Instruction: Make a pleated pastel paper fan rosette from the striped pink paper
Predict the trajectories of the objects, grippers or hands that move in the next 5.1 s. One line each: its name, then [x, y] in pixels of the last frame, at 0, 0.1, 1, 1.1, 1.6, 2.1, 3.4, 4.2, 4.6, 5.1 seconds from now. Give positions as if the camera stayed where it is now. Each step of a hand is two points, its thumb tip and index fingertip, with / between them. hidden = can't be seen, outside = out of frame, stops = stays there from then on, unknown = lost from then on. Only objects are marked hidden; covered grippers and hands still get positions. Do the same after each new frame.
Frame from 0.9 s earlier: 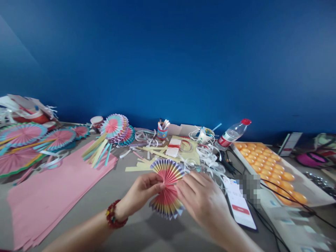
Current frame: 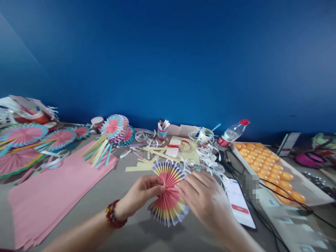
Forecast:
pleated pastel paper fan rosette: [168, 190] [168, 190] [168, 191] [168, 191] [170, 194] [169, 195] [169, 197] [166, 193] stops
left hand: [166, 188]/[164, 188] [166, 188]/[164, 188] [164, 187]/[161, 188] [164, 187]/[161, 188] [165, 189]/[163, 192] [166, 191]/[164, 193] [166, 192]/[164, 195] [163, 187]/[161, 190] stops
right hand: [183, 183]/[183, 192] [182, 184]/[183, 193] [191, 194]/[189, 198] [192, 193]/[191, 194] [193, 188]/[188, 187] [191, 189]/[188, 192] [189, 188]/[189, 193] [188, 197]/[187, 204] [190, 199]/[186, 202] [189, 202]/[188, 190]

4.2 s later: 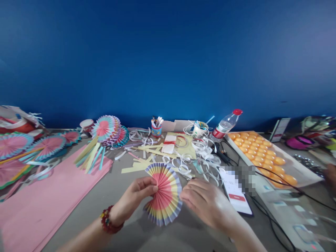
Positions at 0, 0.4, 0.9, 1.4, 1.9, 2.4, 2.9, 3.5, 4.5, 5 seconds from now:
right hand: [185, 194]/[184, 201] [186, 195]/[182, 199] [185, 199]/[184, 186] [181, 192]/[177, 193] [177, 189]/[177, 194] [169, 188]/[172, 197] [167, 187]/[169, 195] [170, 187]/[170, 190] [183, 193]/[179, 186] [184, 190]/[177, 189]

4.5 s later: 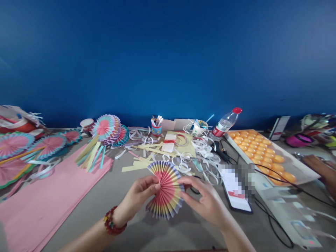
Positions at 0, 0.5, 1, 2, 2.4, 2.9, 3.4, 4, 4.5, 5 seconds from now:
pleated pastel paper fan rosette: [164, 188] [164, 188] [163, 188] [144, 190] [142, 191] [140, 196] [138, 186] [130, 188] stops
thin roll of white double-sided tape: hidden hidden hidden [170, 184] [170, 184] [170, 183] [169, 181] [171, 194] [172, 189] [172, 186]
left hand: [161, 184]/[159, 189] [161, 185]/[160, 190] [161, 184]/[159, 191] [142, 186]/[142, 186] [140, 187]/[141, 186] [140, 193]/[143, 189] [140, 185]/[144, 176] [162, 192]/[168, 189] [159, 186]/[164, 178] [159, 188]/[162, 185]
right hand: [183, 191]/[179, 184] [184, 187]/[177, 187] [185, 186]/[179, 188] [181, 185]/[177, 184] [180, 187]/[176, 186] [181, 193]/[174, 191] [179, 191]/[175, 194] [184, 202]/[183, 199] [178, 202]/[178, 204] [173, 201]/[170, 203]

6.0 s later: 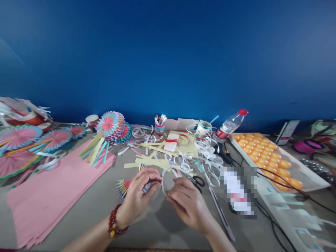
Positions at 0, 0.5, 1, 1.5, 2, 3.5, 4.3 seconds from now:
pleated pastel paper fan rosette: [132, 183] [132, 183] [132, 183] [132, 183] [132, 183] [132, 183] [139, 185]
short strip of white tape: hidden hidden hidden hidden [160, 184] [153, 183] [170, 161]
left hand: [158, 183]/[160, 181] [154, 184]/[156, 188] [159, 182]/[160, 177] [156, 181]/[156, 185] [156, 185]/[156, 190] [142, 183]/[149, 181] [137, 179]/[137, 180]
right hand: [172, 198]/[168, 199] [175, 194]/[172, 195] [175, 193]/[174, 196] [175, 191]/[176, 195] [178, 187]/[179, 195] [166, 188]/[163, 191] [172, 179]/[172, 164]

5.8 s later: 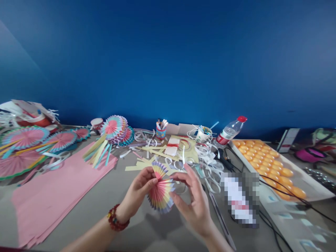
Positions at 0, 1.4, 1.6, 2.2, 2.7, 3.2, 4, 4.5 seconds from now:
pleated pastel paper fan rosette: [160, 185] [156, 192] [156, 192] [158, 201] [155, 205] [155, 209] [158, 207] [159, 207]
short strip of white tape: [184, 155] [175, 187] [171, 189] [172, 179] [174, 185] [172, 188] [170, 192] [170, 192]
left hand: [157, 178]/[158, 171] [160, 180]/[158, 181] [159, 182]/[158, 184] [160, 189]/[163, 190] [162, 197]/[166, 190] [164, 201]/[170, 192] [166, 202]/[171, 189] [166, 202]/[170, 189]
right hand: [175, 192]/[186, 166] [184, 208]/[180, 194] [178, 210]/[175, 194] [179, 220]/[178, 192] [186, 195]/[187, 197] [177, 189]/[179, 192] [178, 186]/[179, 190] [178, 185]/[179, 189]

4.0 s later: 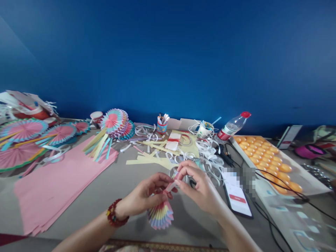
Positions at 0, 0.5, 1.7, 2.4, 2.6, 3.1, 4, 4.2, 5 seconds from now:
short strip of white tape: [172, 185] [172, 185] [172, 185] [172, 184] [172, 184] [171, 183] [171, 185] [170, 184] [166, 180]
left hand: [168, 195]/[173, 183] [168, 195]/[172, 182] [168, 195]/[173, 182] [168, 197]/[172, 181] [168, 197]/[172, 180] [167, 197]/[171, 178] [166, 201]/[169, 183] [165, 196]/[168, 180] [167, 187]/[168, 188]
right hand: [179, 180]/[180, 183] [180, 179]/[181, 183] [180, 180]/[180, 179] [180, 180]/[178, 177] [180, 180]/[179, 178] [180, 180]/[177, 175] [179, 174]/[175, 175] [178, 178]/[177, 160] [170, 186]/[165, 170]

